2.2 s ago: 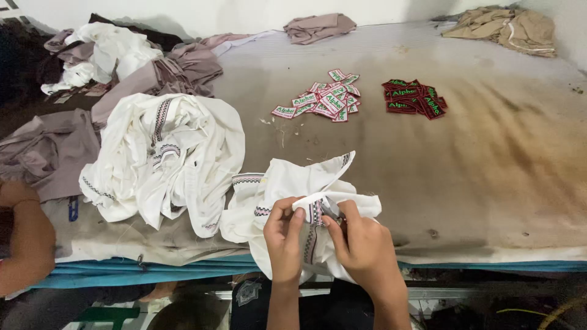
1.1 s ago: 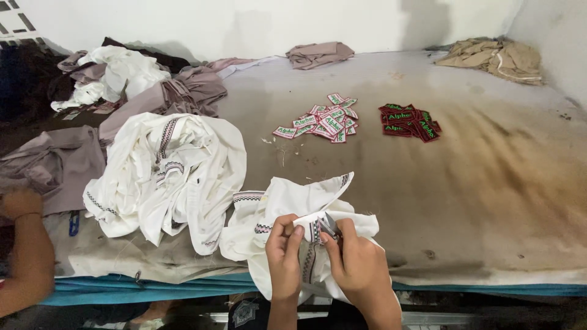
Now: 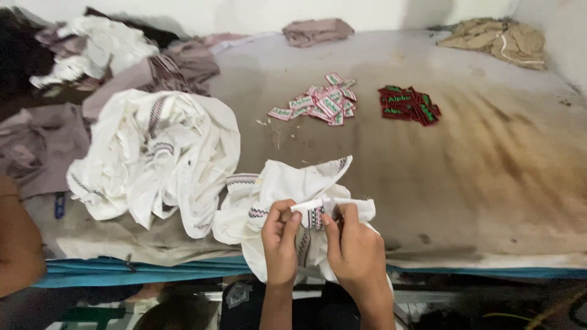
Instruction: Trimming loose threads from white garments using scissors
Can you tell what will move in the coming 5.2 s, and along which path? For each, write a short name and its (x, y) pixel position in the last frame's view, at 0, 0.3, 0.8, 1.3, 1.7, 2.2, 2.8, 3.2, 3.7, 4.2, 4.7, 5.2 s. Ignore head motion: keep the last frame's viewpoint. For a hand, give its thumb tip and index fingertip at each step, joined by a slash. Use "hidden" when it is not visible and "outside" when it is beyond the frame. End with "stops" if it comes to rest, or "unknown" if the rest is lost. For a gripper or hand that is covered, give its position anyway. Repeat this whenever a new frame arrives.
white shirt with zigzag trim: (298, 209) (295, 208) (293, 206) (294, 218) (294, 222) (300, 227) (301, 225) (300, 225) (275, 216) (271, 221) (276, 215) (277, 212)
small metal thread snips: (335, 215) (327, 217) (326, 218) (339, 213) (351, 224) (386, 219) (392, 215) (397, 214) (367, 227) (345, 243) (356, 228) (334, 218)
left hand: (296, 213)/(296, 209) (296, 214)/(297, 208) (296, 213)/(297, 209) (288, 211)/(289, 209) (256, 216)/(258, 209) (228, 214)/(228, 208) (201, 218)/(201, 210) (204, 217)/(199, 209) (329, 229)/(321, 203) (322, 222)/(325, 214) (315, 213)/(317, 214) (304, 212)/(305, 214)
right hand: (328, 221)/(338, 221) (327, 226)/(336, 229) (328, 224)/(328, 225) (340, 219)/(337, 220) (327, 227)/(328, 211) (365, 223)/(372, 215) (367, 209)/(365, 205) (368, 204)/(369, 201) (334, 218)/(333, 216) (330, 217)/(323, 215) (328, 222)/(333, 207) (326, 222)/(334, 202)

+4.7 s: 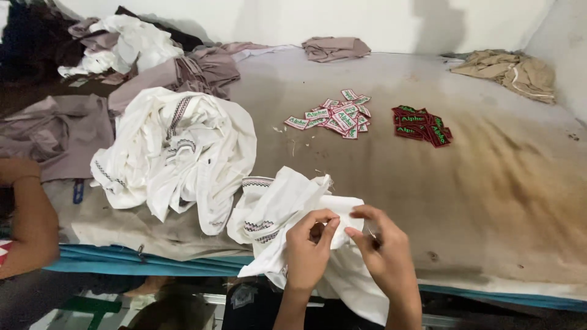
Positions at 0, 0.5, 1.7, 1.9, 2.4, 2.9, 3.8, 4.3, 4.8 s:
white shirt with zigzag trim: (298, 218) (297, 216) (304, 217) (304, 217) (309, 215) (309, 229) (308, 237) (323, 237) (304, 222)
small metal thread snips: (374, 237) (352, 227) (339, 232) (338, 230) (341, 222) (353, 221) (376, 229) (372, 228) (363, 238)
left hand: (336, 219)/(338, 220) (324, 217)/(325, 220) (330, 221)/(338, 225) (328, 223)/(336, 226) (306, 212)/(308, 214) (308, 249)/(305, 227) (287, 209)/(287, 214) (333, 237)/(333, 209) (336, 229)/(339, 222)
right hand: (348, 229)/(353, 215) (345, 229)/(352, 211) (336, 244)/(343, 242) (338, 243)/(343, 244) (323, 222)/(338, 224) (329, 220)/(351, 227) (351, 233)/(354, 224) (348, 225)/(348, 227) (343, 225)/(344, 228)

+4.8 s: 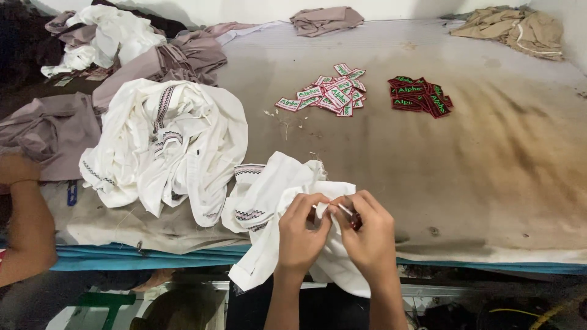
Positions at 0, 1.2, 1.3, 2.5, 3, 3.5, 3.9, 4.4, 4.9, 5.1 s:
white shirt with zigzag trim: (293, 206) (289, 204) (289, 203) (304, 217) (300, 221) (290, 207) (296, 211) stops
small metal thread snips: (355, 218) (327, 203) (326, 202) (370, 218) (349, 217) (358, 226) (358, 228) (353, 233) (347, 230) (339, 227)
left hand: (328, 211)/(329, 204) (310, 200)/(312, 202) (311, 201)/(311, 203) (288, 204)/(285, 199) (290, 211)/(287, 212) (328, 218)/(330, 200) (318, 210)/(317, 213) (313, 203)/(316, 211) (323, 211)/(324, 214) (329, 214)/(329, 217)
right hand: (333, 206)/(335, 209) (328, 209)/(337, 214) (328, 209)/(337, 216) (360, 209)/(354, 214) (320, 213)/(340, 215) (343, 205)/(355, 221) (351, 206)/(358, 226) (334, 241)/(355, 236) (345, 238)/(363, 247) (340, 233)/(350, 241)

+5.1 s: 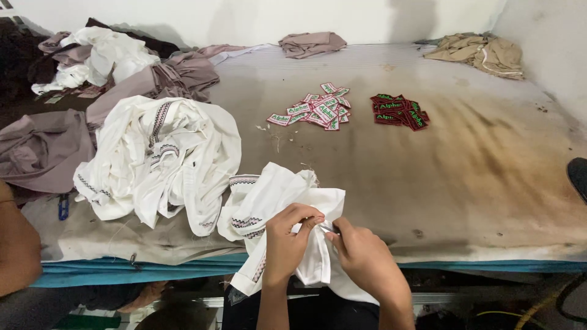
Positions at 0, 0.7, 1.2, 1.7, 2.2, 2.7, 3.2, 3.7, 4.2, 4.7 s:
white shirt with zigzag trim: (292, 215) (289, 217) (303, 228) (301, 228) (301, 232) (300, 226) (302, 219) (293, 219) stops
small metal thread snips: (331, 230) (329, 229) (348, 234) (331, 224) (391, 267) (372, 270) (369, 238) (358, 238) (344, 230) (346, 230)
left hand: (321, 216)/(322, 219) (319, 216)/(322, 220) (308, 211)/(310, 214) (305, 214)/(307, 216) (205, 218)/(172, 205) (354, 283)/(345, 253) (337, 239)/(338, 239) (314, 213)/(319, 213) (329, 216)/(331, 217) (334, 219)/(335, 219)
right hand: (332, 235)/(342, 243) (328, 236)/(338, 239) (347, 243)/(360, 249) (333, 231)/(340, 234) (370, 262)/(369, 250) (355, 268)/(355, 259) (348, 238)/(345, 238) (335, 235)/(335, 237) (342, 237)/(354, 240) (349, 236)/(359, 242)

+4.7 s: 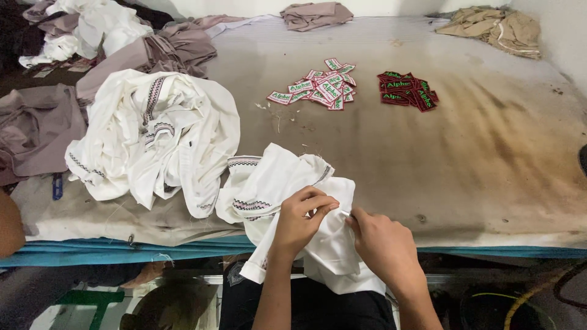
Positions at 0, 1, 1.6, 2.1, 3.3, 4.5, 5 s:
white shirt with zigzag trim: (292, 202) (297, 208) (294, 202) (295, 201) (293, 203) (298, 211) (317, 224)
small metal thread snips: (348, 215) (383, 238) (377, 231) (377, 230) (350, 229) (395, 270) (420, 235)
left hand: (336, 204)/(337, 205) (363, 239)/(347, 228) (338, 210)/(338, 219) (326, 206)/(326, 215) (342, 218)/(342, 223) (331, 267)/(350, 255) (314, 189)/(311, 189)
right hand: (351, 222)/(361, 228) (359, 234)/(354, 235) (352, 225)/(347, 229) (353, 223)/(348, 226) (345, 239)/(357, 240) (381, 279)/(391, 255) (403, 221)/(395, 222)

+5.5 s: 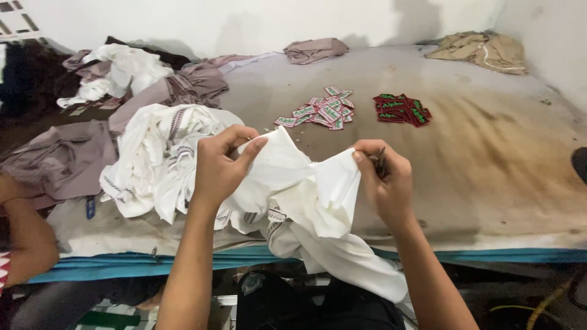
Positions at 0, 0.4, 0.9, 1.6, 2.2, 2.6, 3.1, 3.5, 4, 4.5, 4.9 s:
white shirt with zigzag trim: (307, 204) (305, 206) (299, 200) (272, 167) (238, 189) (228, 184) (244, 224) (271, 260) (268, 263) (270, 262) (272, 271)
small metal thread snips: (381, 162) (378, 153) (356, 147) (321, 160) (331, 169) (373, 149) (419, 154) (377, 181) (346, 206) (356, 241) (363, 270)
left hand: (264, 141)/(259, 145) (265, 145)/(266, 138) (269, 161)/(261, 118) (200, 22)/(197, 50) outside outside (60, 120)/(47, 102) (323, 210)/(321, 208) (283, 212)/(281, 201) (262, 195)/(257, 193) (269, 229)/(257, 224)
right hand: (360, 154)/(354, 152) (352, 147)/(348, 147) (329, 145)/(325, 140) (304, 165)/(325, 170) (313, 185)/(337, 177) (351, 157)/(373, 158) (382, 163)/(390, 161) (341, 188)/(341, 197) (314, 222)/(315, 175) (344, 221)/(324, 222) (350, 247)/(335, 252)

